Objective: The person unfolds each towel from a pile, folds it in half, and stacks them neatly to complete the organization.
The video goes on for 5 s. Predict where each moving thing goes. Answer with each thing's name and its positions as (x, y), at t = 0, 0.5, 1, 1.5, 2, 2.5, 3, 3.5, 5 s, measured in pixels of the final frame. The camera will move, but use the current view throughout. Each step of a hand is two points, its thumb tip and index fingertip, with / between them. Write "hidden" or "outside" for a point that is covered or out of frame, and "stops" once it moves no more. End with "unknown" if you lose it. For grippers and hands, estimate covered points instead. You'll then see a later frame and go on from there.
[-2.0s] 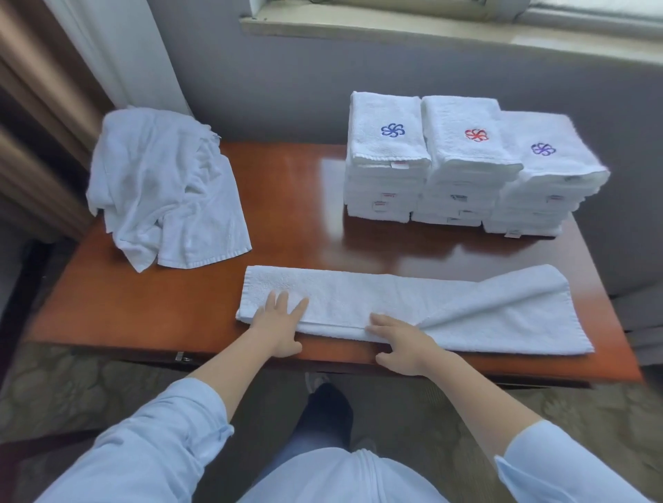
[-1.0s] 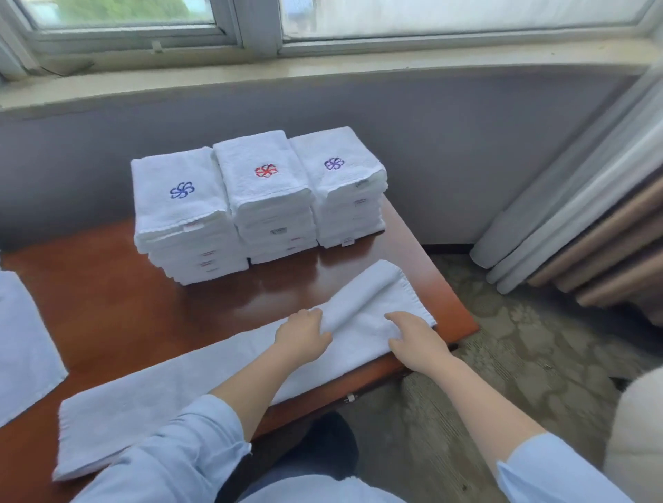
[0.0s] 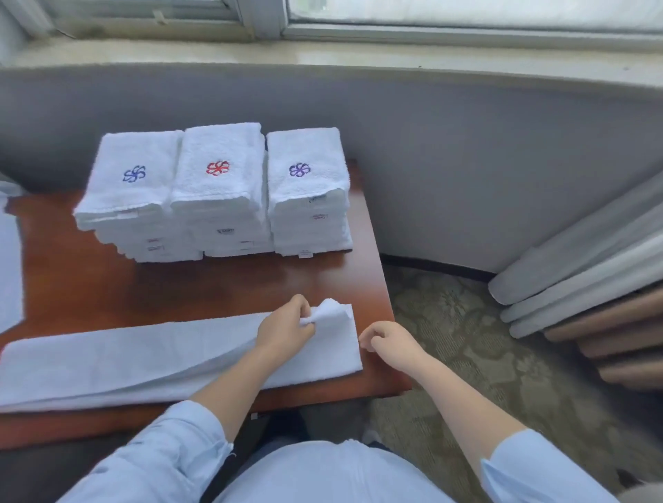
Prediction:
white towel with red flower: (192, 358) (186, 364) (197, 354) (197, 354) (203, 354) (198, 356) (245, 347) (259, 352) (204, 346)
left hand: (305, 324)/(302, 320) (315, 367)/(314, 353) (180, 383)/(180, 368) (12, 380)/(18, 365) (19, 380)/(6, 372) (55, 346)/(49, 316) (143, 339)/(159, 313) (169, 363)/(180, 329) (213, 351)/(223, 319)
right hand: (380, 341)/(362, 344) (349, 344)/(336, 337) (229, 362)/(216, 348) (76, 369)/(81, 343) (94, 369)/(95, 345) (58, 338)/(76, 341) (177, 347)/(174, 343) (210, 342)/(225, 308) (268, 332)/(276, 306)

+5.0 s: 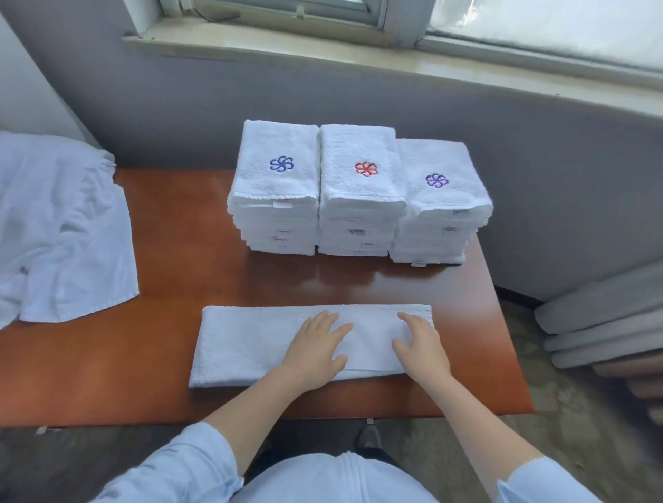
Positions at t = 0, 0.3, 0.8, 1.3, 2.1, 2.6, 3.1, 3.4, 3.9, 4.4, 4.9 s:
white towel with red flower: (306, 342) (310, 342) (313, 341) (314, 340) (263, 340) (266, 345) (270, 348) (271, 347) (281, 347) (297, 361) (293, 373)
left hand: (344, 351)/(349, 319) (380, 352)/(381, 326) (400, 346)/(397, 328) (433, 328)/(408, 313) (225, 313)/(232, 313) (204, 323)/(205, 293) (230, 375)/(244, 313) (218, 391)/(245, 313) (240, 362)/(249, 318) (247, 362)/(266, 326) (244, 379)/(266, 329)
right hand: (399, 339)/(401, 313) (415, 344)/(422, 314) (422, 328)/(420, 319) (413, 307)/(418, 319) (296, 307)/(290, 304) (268, 336)/(271, 318) (252, 352)/(289, 314) (240, 375)/(287, 314) (266, 361)/(315, 319) (302, 376)/(350, 354) (295, 411)/(335, 362)

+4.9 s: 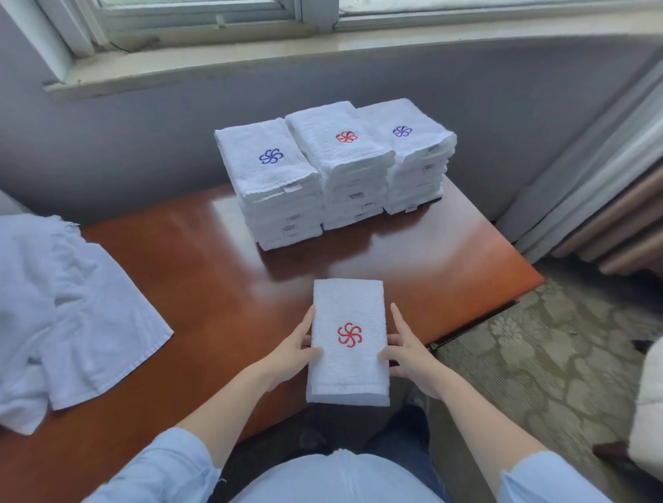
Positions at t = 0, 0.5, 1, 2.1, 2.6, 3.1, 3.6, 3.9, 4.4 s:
white towel with red flower: (349, 340) (351, 339) (403, 243) (400, 121) (403, 119) (391, 119) stops
left hand: (321, 353)/(318, 304) (318, 356)/(329, 310) (363, 264)/(380, 211) (386, 133)/(375, 106) (394, 127)/(387, 114) (342, 152)/(326, 131) (124, 336)/(106, 306) outside outside
right hand: (378, 357)/(389, 306) (384, 363)/(380, 307) (436, 273)/(438, 214) (436, 121)/(416, 96) (439, 118)/(423, 100) (372, 128)/(347, 114) (193, 270)/(150, 257) (93, 340)/(45, 327) (41, 292)/(12, 280)

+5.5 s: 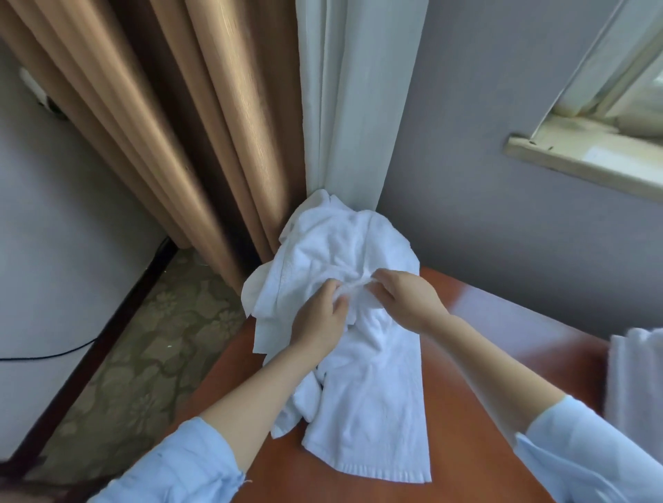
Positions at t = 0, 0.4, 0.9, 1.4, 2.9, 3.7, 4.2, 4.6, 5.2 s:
white towel with tag: (342, 285) (363, 339) outside outside outside outside outside outside outside
left hand: (345, 293)/(345, 297) (386, 369)/(366, 375) outside outside outside outside outside outside outside
right hand: (373, 284)/(383, 297) (421, 399)/(442, 401) outside outside outside outside outside outside outside

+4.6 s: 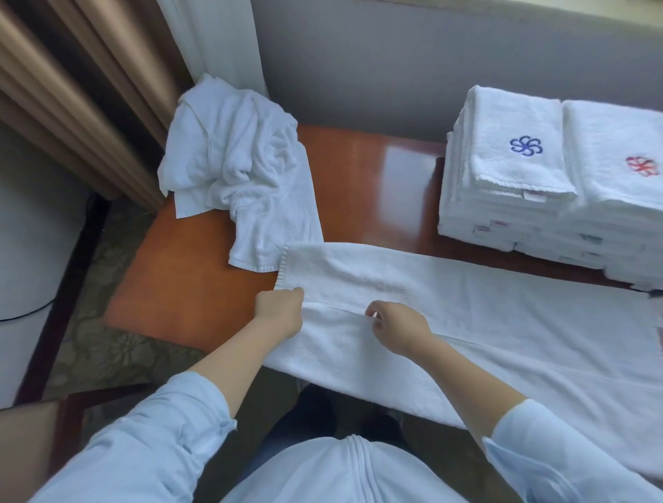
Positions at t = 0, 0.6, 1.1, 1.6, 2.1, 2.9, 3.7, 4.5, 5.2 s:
white towel with tag: (471, 337) (442, 337) (442, 337) (442, 337) (453, 344) (487, 341) (515, 353) (504, 361) (569, 359)
left hand: (286, 307)/(295, 302) (376, 316)/(395, 302) (504, 383)/(512, 361) (551, 332)/(538, 320) (521, 294)/(524, 262) (531, 261)/(527, 263) (555, 347)/(554, 346) (537, 382)/(558, 361) (525, 371)/(536, 355)
right hand: (382, 317)/(368, 313) (451, 333)/(445, 314) (585, 401)/(585, 374) (640, 361)/(623, 339) (612, 306)/(587, 278) outside outside (634, 415)/(611, 388) (612, 379)/(596, 350)

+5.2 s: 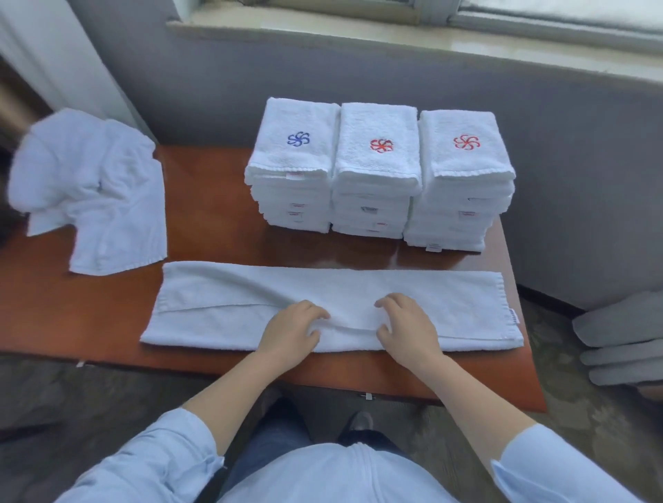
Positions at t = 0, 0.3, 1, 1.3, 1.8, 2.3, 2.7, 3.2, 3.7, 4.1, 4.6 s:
white towel with tag: (337, 309) (337, 309) (311, 306) (301, 307) (310, 308) (310, 308) (318, 303) (371, 311) (385, 310) (384, 307) (324, 307)
left hand: (315, 328)/(328, 313) (221, 323)/(228, 308) (179, 296)/(195, 294) (167, 314)/(170, 315) (195, 308)/(201, 275) (180, 295)/(170, 283) (229, 276)/(237, 250) (292, 270)/(303, 255) (313, 310)/(310, 276) (322, 309)/(313, 274) (264, 307)/(260, 272)
right hand: (386, 324)/(378, 303) (275, 314)/(265, 300) (247, 297)/(243, 298) (223, 319)/(227, 319) (216, 327)/(239, 286) (219, 326)/(240, 288) (178, 289)/(203, 271) (333, 305)/(325, 294) (359, 295)/(368, 264) (336, 335)/(342, 274) (274, 333)/(290, 274)

